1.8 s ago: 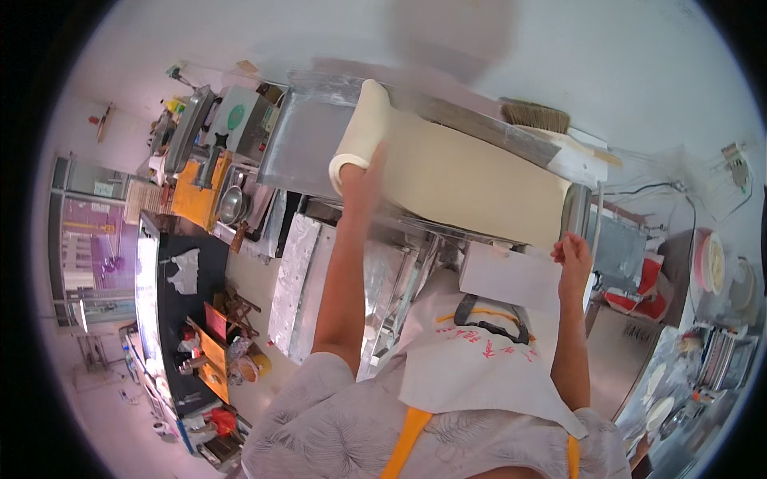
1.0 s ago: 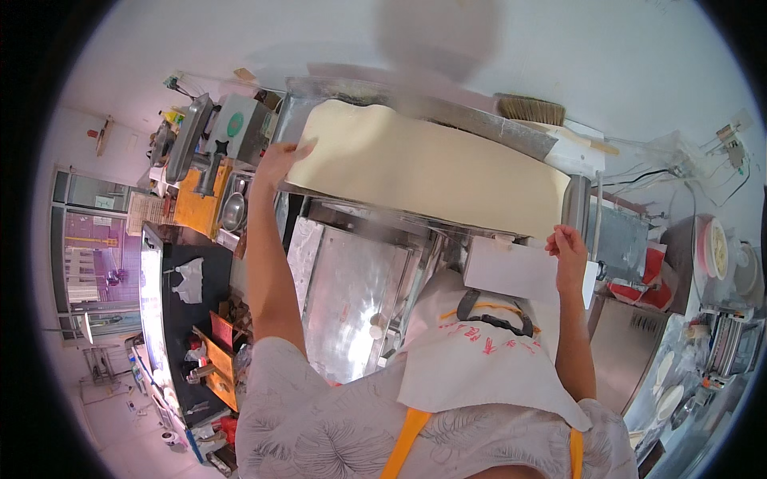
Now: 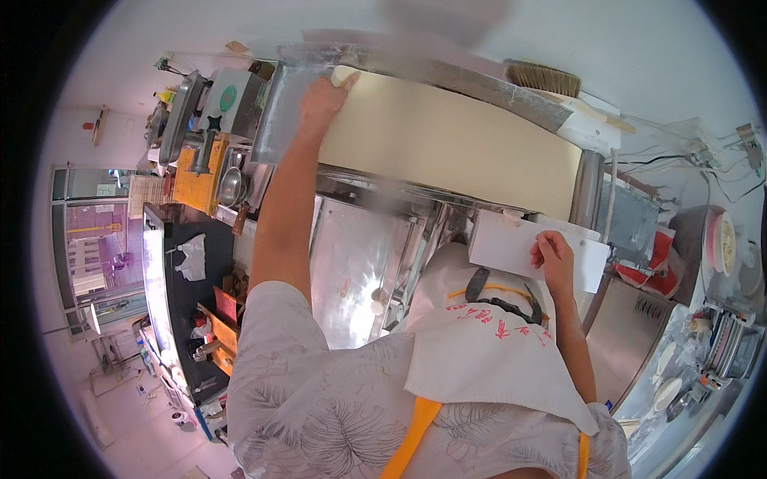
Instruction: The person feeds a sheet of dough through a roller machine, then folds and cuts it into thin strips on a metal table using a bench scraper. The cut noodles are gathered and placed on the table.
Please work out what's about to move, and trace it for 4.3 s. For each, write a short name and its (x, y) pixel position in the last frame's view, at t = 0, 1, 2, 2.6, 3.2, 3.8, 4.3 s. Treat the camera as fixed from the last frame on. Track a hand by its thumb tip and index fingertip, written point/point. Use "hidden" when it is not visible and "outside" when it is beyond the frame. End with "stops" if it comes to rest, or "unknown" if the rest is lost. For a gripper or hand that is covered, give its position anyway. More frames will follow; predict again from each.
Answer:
long dough sheet: (451, 141) (458, 145) (458, 137) (469, 140) (524, 168) (521, 163) (521, 163)
small dough scrap: hidden hidden (674, 370) (674, 370) (672, 361) (685, 251) hidden
left hand: (356, 75)/(326, 86) (348, 138)/(332, 138) (408, 155)/(401, 141) (399, 151)/(395, 138) (519, 227)/(521, 211) (613, 299)/(617, 292) (535, 272)/(534, 263)
right hand: (541, 238)/(537, 241) (538, 237)/(535, 242) (532, 240)/(526, 242) (571, 298)/(566, 294) (653, 359)/(656, 362) (654, 246)/(651, 233) (592, 260)/(583, 254)

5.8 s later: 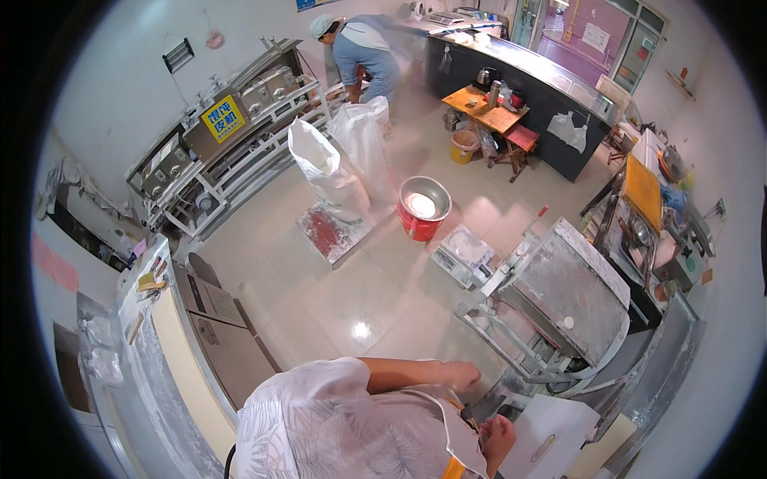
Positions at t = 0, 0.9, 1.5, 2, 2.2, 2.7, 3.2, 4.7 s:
left hand: (469, 389)/(468, 386) (427, 383)/(426, 380) (384, 385)/(383, 382) (352, 332)/(354, 332) (354, 328)/(356, 328) (355, 334)/(355, 333) (363, 347)/(363, 346) (357, 356)/(358, 353)
right hand: (498, 420)/(497, 418) (462, 410)/(464, 405) (431, 406)/(433, 403) (386, 367)/(390, 364) (387, 368)/(391, 366) (389, 371)/(392, 369) (394, 379)/(398, 377) (383, 398)/(387, 398)

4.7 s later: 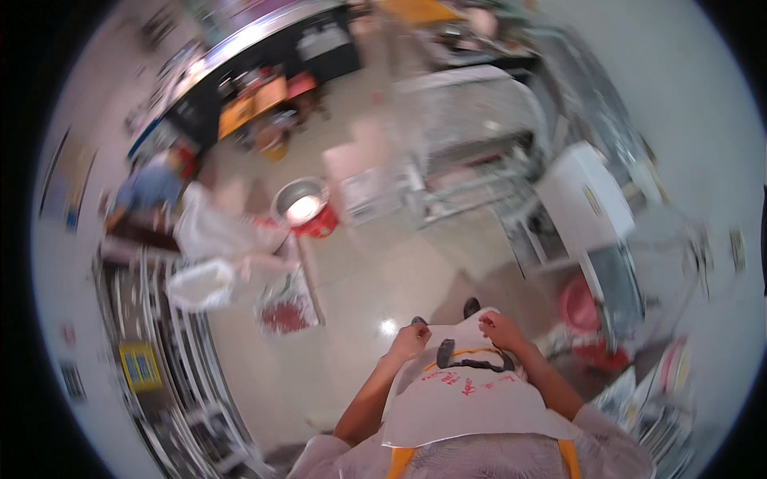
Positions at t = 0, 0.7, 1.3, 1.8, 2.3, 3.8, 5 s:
long dough sheet: hidden hidden hidden (605, 233) (610, 232) (624, 283) (704, 255)
left hand: (430, 333)/(427, 331) (510, 289)/(505, 286) (590, 219)/(587, 219) (597, 193)/(594, 194) (600, 194)/(597, 195) (599, 275)/(592, 273) (676, 190)/(670, 187)
right hand: (482, 324)/(483, 321) (544, 311)/(543, 311) (590, 305)/(587, 305) (593, 237)/(584, 244) (587, 232)/(583, 242) (620, 302)/(611, 302) (708, 335)/(701, 332)

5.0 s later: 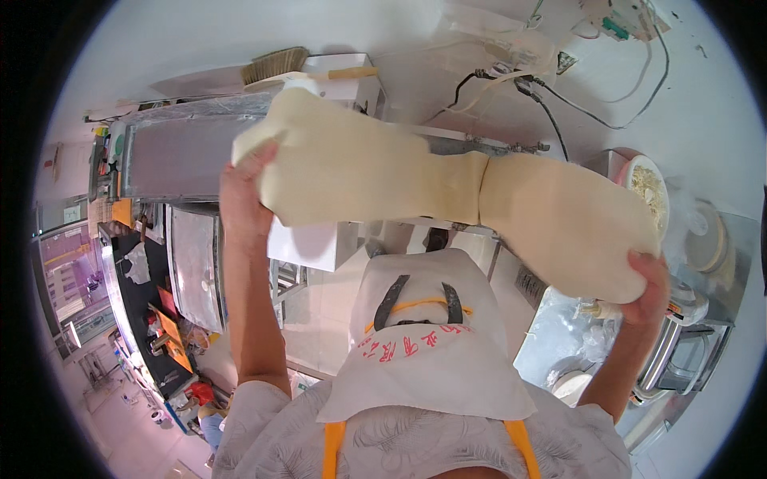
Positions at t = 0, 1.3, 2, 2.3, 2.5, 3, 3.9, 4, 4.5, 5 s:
long dough sheet: (449, 189) (498, 224) (139, 33) (93, 88) (88, 95) (192, 150) (213, 157) (213, 157) (213, 157) hidden
left hand: (274, 148)/(278, 136) (413, 253)/(418, 260) (144, 167)/(118, 199) (98, 157)/(101, 131) (88, 158)/(91, 143) (155, 159)/(157, 154) (203, 198)/(199, 181) (219, 207)/(217, 191) (373, 315)/(371, 311) (409, 402)/(409, 400)
right hand: (636, 251)/(625, 222) (603, 214)/(588, 179) unknown

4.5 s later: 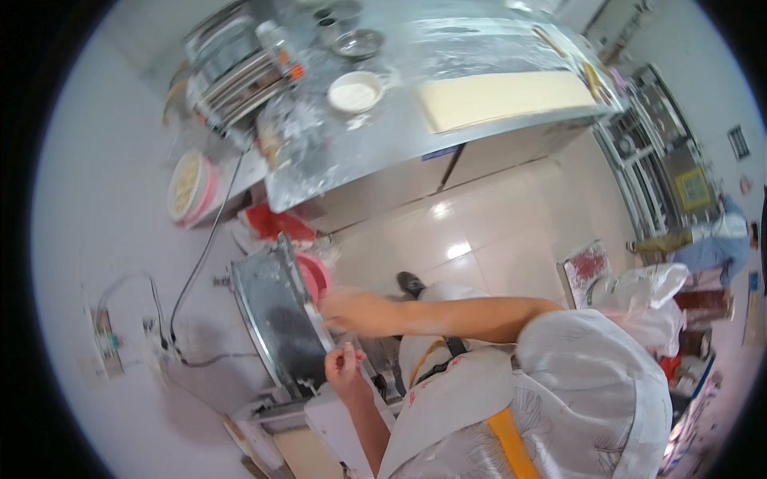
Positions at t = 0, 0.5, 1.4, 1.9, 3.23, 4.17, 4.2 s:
yellow hand brush: (591, 79) (591, 79) (594, 81) (596, 79) (587, 59) stops
left hand: (350, 346)/(350, 349) (482, 233)/(480, 235) (598, 105)/(595, 102) (605, 99)/(601, 98) (577, 75)/(570, 73) (565, 84)/(564, 87) (561, 80)/(560, 83)
right hand: (340, 323)/(331, 314) (574, 225)/(573, 231) (616, 122)/(617, 118) (613, 107)/(614, 104) (614, 105)/(614, 108) (621, 115)/(622, 115) (619, 112)/(621, 112)

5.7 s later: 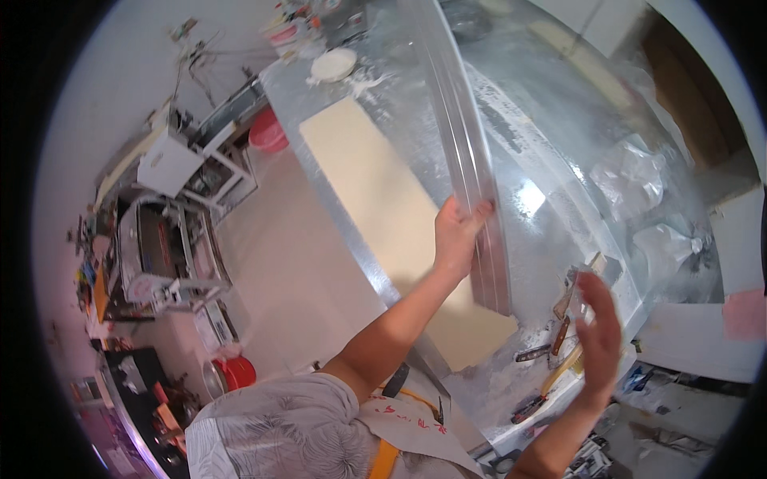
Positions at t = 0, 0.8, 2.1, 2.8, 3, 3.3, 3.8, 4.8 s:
long metal straightedge: (461, 138) (385, 246) (422, 320) stops
folded stack of dough sheets: (393, 216) (393, 216) (393, 216) (472, 262) (478, 264) (479, 267) (478, 271) (480, 264)
left hand: (492, 206)/(488, 199) (395, 270)/(401, 278) (416, 315)/(419, 317) (443, 339)/(438, 339) (446, 342)/(439, 341) (447, 346)/(441, 345) (447, 347)/(442, 347) (452, 348)/(449, 350)
right hand: (576, 316)/(592, 280) (461, 316)/(468, 325) (459, 359)/(471, 333) (490, 322)/(499, 304) (502, 301)/(512, 288) (501, 304)/(508, 295) (493, 306)/(498, 305) (502, 300)/(507, 297)

